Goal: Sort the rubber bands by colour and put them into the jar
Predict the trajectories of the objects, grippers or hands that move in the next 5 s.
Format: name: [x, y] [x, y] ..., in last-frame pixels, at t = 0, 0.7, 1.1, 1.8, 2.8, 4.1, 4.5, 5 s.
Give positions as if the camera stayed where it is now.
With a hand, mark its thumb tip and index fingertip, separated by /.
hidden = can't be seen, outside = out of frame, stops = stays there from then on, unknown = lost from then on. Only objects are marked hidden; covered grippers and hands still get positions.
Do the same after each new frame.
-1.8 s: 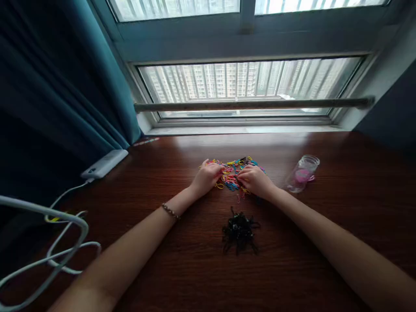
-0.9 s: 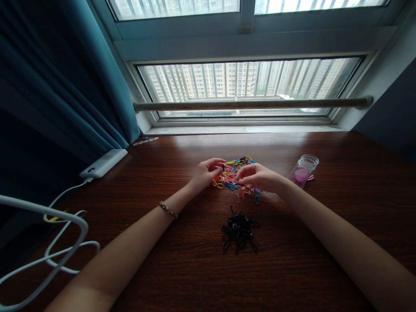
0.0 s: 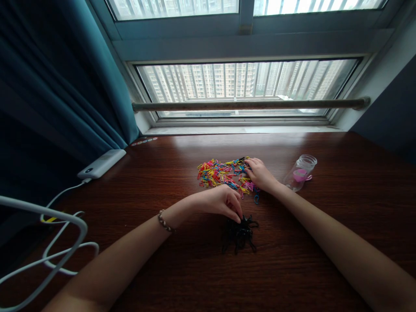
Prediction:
left hand: [241, 224]/[244, 222] [227, 174]/[233, 169] [225, 177]/[233, 174] [229, 165]/[234, 164] [234, 165]/[232, 160] [229, 166]/[229, 164] [228, 168]/[228, 166] [236, 222]/[238, 222]
right hand: [246, 168]/[243, 162] [231, 187]/[221, 183] [242, 172]/[239, 175] [244, 171]/[243, 174] [247, 167]/[245, 168] [241, 180]/[239, 175] [239, 195]/[236, 197] [247, 169]/[240, 168]

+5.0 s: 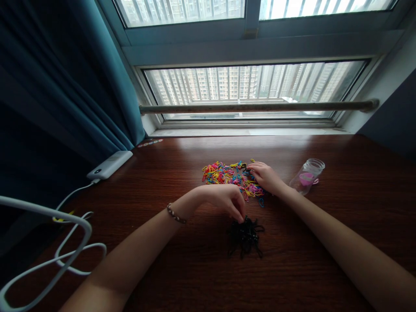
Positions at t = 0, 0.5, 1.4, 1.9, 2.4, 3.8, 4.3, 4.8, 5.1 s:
left hand: [242, 225]/[245, 225] [233, 189]/[234, 187] [235, 193]/[236, 194] [242, 192]/[241, 191] [247, 192]/[244, 195] [246, 168]/[244, 167] [247, 200]/[246, 196] [227, 177]/[224, 180] [216, 166]/[215, 168]
right hand: [252, 171]/[245, 170] [254, 174]/[249, 173] [255, 202]/[252, 201] [246, 173]/[243, 172] [247, 174]/[243, 175] [241, 263]/[242, 266] [257, 308]/[263, 299] [234, 161]/[231, 162] [233, 164]/[231, 164]

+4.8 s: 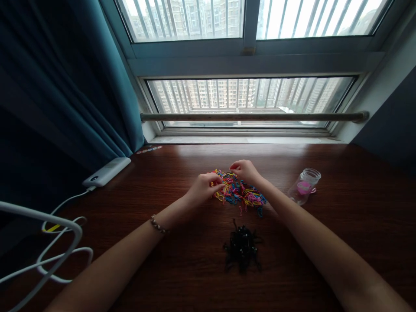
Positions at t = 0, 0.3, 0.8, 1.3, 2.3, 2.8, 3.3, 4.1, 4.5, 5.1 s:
pile of colourful rubber bands: [237, 191] [237, 191] [237, 191] [237, 191] [237, 191] [232, 181] [225, 187] [236, 187] [239, 185] [233, 184]
left hand: [226, 186]/[223, 188] [216, 174]/[214, 176] [228, 176]/[228, 176] [225, 168]/[225, 169] [224, 173]/[225, 173] [216, 174]/[213, 171] [213, 175]/[215, 173] [221, 184]/[227, 177] [219, 182]/[223, 178] [212, 169]/[214, 167]
right hand: [233, 170]/[230, 170] [232, 172]/[230, 172] [234, 194]/[233, 195] [248, 266]/[246, 276] [248, 279]/[250, 283] [219, 191]/[214, 181] unknown

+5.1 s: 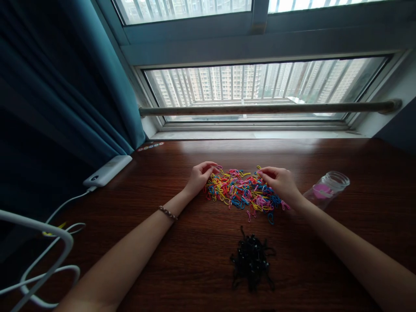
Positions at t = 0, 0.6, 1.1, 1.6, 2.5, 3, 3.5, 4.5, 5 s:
pile of colourful rubber bands: [241, 189] [240, 190] [236, 188] [239, 186] [244, 186] [239, 186] [235, 182] [243, 179] [249, 180]
left hand: [216, 169]/[218, 167] [218, 179]/[218, 175] [221, 191]/[226, 175] [221, 174]/[222, 172] [227, 174]/[232, 170] [232, 209]/[222, 180] [226, 179]/[224, 166] [188, 175]/[192, 175] [231, 178]/[233, 175]
right hand: [260, 174]/[257, 174] [259, 177]/[254, 177] [248, 194]/[247, 179] [254, 176]/[254, 173] [256, 177]/[250, 172] [252, 208]/[254, 182] [248, 174]/[246, 165] [251, 162]/[251, 157] [259, 161]/[257, 156]

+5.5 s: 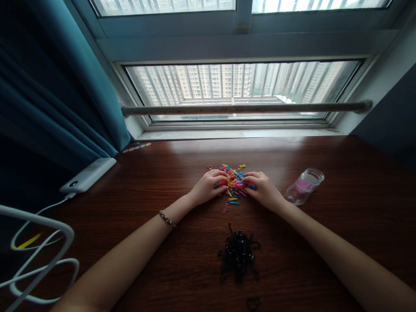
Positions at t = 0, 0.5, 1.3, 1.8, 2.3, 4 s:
left hand: [228, 188]/[231, 183] [206, 167]/[206, 163] [211, 169]/[211, 164] [214, 172]/[219, 171] [214, 173]/[219, 169] [225, 196]/[233, 197]
right hand: [246, 188]/[242, 183] [262, 172]/[256, 168] [253, 165]/[240, 160] [309, 171]/[302, 165] [241, 185]/[245, 172] [300, 198]/[309, 181]

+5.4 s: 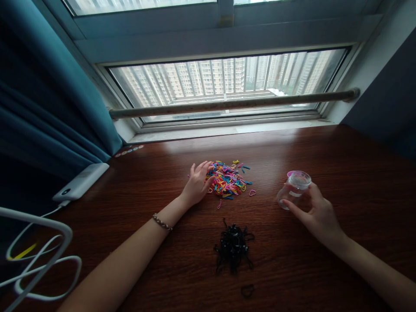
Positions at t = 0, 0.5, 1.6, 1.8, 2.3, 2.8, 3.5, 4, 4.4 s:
pile of black rubber bands: [233, 245] [233, 245] [233, 245] [233, 245] [234, 247] [237, 249] [244, 252] stops
clear jar with pink label: [293, 190] [294, 190] [306, 203] stops
small bunch of black rubber bands: hidden hidden hidden hidden hidden hidden [255, 229] [305, 175] [297, 177]
left hand: [215, 177]/[213, 163] [203, 168]/[202, 160] [217, 214]/[221, 206] [218, 279]/[227, 227] [234, 265]/[234, 243] [234, 260]/[238, 236] [231, 253]/[235, 232] [228, 244]/[235, 235] [228, 243]/[235, 236]
right hand: [286, 202]/[294, 183] [285, 203]/[292, 184] outside/[254, 306] [249, 285]/[250, 288] [242, 258]/[232, 247] [248, 248]/[241, 249] [261, 233]/[254, 226] [309, 177]/[310, 177] [306, 182]/[303, 179]

